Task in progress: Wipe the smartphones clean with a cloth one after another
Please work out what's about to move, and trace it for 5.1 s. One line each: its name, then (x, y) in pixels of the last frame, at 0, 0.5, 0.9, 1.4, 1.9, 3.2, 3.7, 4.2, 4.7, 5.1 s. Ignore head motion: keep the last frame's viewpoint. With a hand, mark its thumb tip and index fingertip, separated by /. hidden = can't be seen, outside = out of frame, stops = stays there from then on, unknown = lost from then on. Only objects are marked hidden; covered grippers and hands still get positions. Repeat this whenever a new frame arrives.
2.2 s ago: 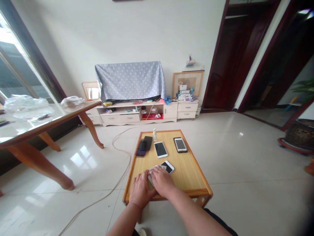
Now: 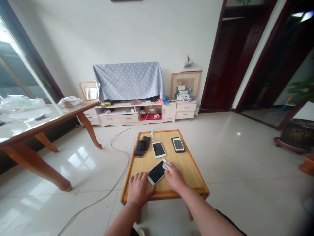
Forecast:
small white wiping cloth: (166, 165) (167, 162) (167, 159) (157, 167) (154, 168) (162, 160) (159, 162) (159, 162) (154, 166) (162, 159)
left hand: (153, 185)/(150, 175) (151, 181)/(151, 175) (149, 180)/(150, 175) (148, 180)/(149, 177) (147, 179)/(149, 177) (147, 179)/(148, 177) (147, 179)/(148, 176) (147, 179)/(148, 176) (147, 179)/(148, 177) (150, 178)/(151, 177)

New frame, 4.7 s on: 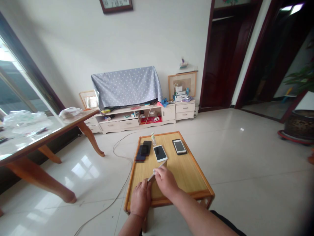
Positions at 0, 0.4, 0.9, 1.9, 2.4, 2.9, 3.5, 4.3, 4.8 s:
white smartphone with rose-gold back: (155, 174) (158, 175) (161, 170) (164, 169) (166, 169) (165, 172) (165, 170) stops
small white wiping cloth: (155, 172) (163, 164) (174, 163) (173, 165) (174, 165) (171, 170) (174, 163) (172, 166) (171, 164)
left hand: (149, 186)/(150, 184) (152, 185)/(153, 184) (156, 179)/(155, 182) (165, 169)/(162, 166) (169, 171)/(168, 168) (168, 174)/(168, 169) (167, 175)/(167, 170) (168, 173)/(168, 170) (161, 165)/(159, 162)
right hand: (157, 173)/(153, 173) (165, 165)/(161, 164) (174, 154)/(171, 155) (174, 163)/(171, 159) (175, 159)/(172, 161) (174, 160)/(171, 163) (173, 161)/(170, 164) (174, 158)/(172, 162) (170, 164)/(169, 169)

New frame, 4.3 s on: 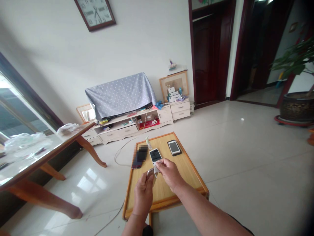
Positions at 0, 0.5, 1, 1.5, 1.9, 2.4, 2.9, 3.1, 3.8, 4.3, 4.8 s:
white smartphone with rose-gold back: (151, 173) (148, 174) (139, 172) (147, 183) (145, 180) (149, 180) (149, 183) (151, 181) (148, 183) (149, 181) (150, 180)
small white wiping cloth: (156, 169) (156, 168) (149, 180) (161, 176) (161, 168) (160, 172) (157, 173) (144, 190) (150, 182) (148, 184) (158, 169)
left hand: (154, 176)/(155, 173) (145, 170)/(146, 167) (132, 169)/(131, 170) (144, 182)/(147, 180) (143, 183)/(144, 180) (150, 184)/(150, 181) (149, 187)/(151, 182) (149, 189)/(152, 188) (149, 188)/(152, 186) (149, 187)/(151, 181) (147, 185)/(149, 181)
right hand: (157, 162)/(157, 165) (154, 167)/(155, 172) (151, 172)/(152, 176) (158, 169)/(160, 171) (164, 162)/(164, 164) (160, 164)/(161, 166) (156, 169)/(155, 169) (147, 183)/(145, 184) (150, 177)/(149, 179) (149, 178)/(148, 180) (156, 162)/(157, 165)

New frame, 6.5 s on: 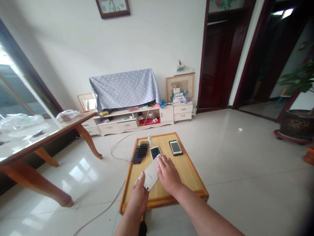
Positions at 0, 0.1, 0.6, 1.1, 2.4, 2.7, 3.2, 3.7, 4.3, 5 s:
white smartphone with rose-gold back: (152, 174) (150, 173) (159, 173) (158, 176) (158, 180) (156, 180) stops
small white wiping cloth: (159, 158) (157, 160) (167, 167) (165, 164) (164, 174) (164, 173) (149, 184) (144, 186) (151, 176) (154, 174)
left hand: (144, 172)/(150, 169) (144, 171)/(150, 169) (157, 180)/(159, 172) (159, 185)/(151, 172) (158, 191)/(152, 172) (153, 194)/(145, 175) (147, 194)/(145, 177) (146, 193)/(143, 176) (147, 191)/(141, 175) (148, 193)/(143, 177)
right hand: (158, 170)/(156, 158) (154, 177)/(151, 164) (166, 159)/(165, 162) (166, 168)/(165, 165) (164, 170)/(163, 170) (165, 171)/(163, 166) (149, 195)/(147, 185) (144, 192)/(142, 184) (148, 182)/(147, 176) (149, 185)/(151, 178)

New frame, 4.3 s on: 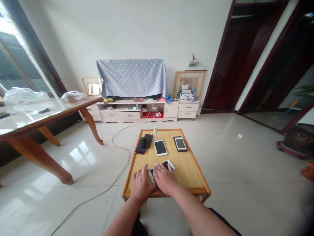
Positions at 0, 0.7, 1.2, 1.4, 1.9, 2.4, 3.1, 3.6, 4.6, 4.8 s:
small white wiping cloth: (158, 167) (161, 166) (172, 166) (171, 168) (173, 170) (161, 172) (166, 163) (155, 171) (172, 166) (161, 173)
right hand: (155, 172)/(153, 166) (156, 175)/(157, 169) (167, 171)/(170, 166) (166, 173)/(168, 168) (168, 176)/(170, 167) (156, 180)/(156, 173) (157, 169)/(158, 165) (152, 178)/(149, 171) (167, 173)/(168, 166) (158, 180)/(155, 174)

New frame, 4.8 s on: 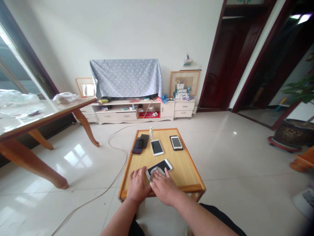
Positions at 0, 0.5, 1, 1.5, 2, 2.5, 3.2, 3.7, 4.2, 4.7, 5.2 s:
small white wiping cloth: (156, 172) (154, 172) (163, 160) (164, 163) (166, 168) (163, 166) (159, 163) (154, 172) (165, 161) (152, 171) (164, 163)
right hand: (153, 180)/(151, 174) (150, 182)/(148, 179) (159, 165)/(159, 161) (160, 168)/(161, 162) (163, 175)/(163, 168) (160, 173)/(160, 166) (155, 169)/(153, 164) (150, 182)/(147, 175) (161, 165)/(162, 160) (147, 181)/(145, 173) (161, 167)/(162, 163)

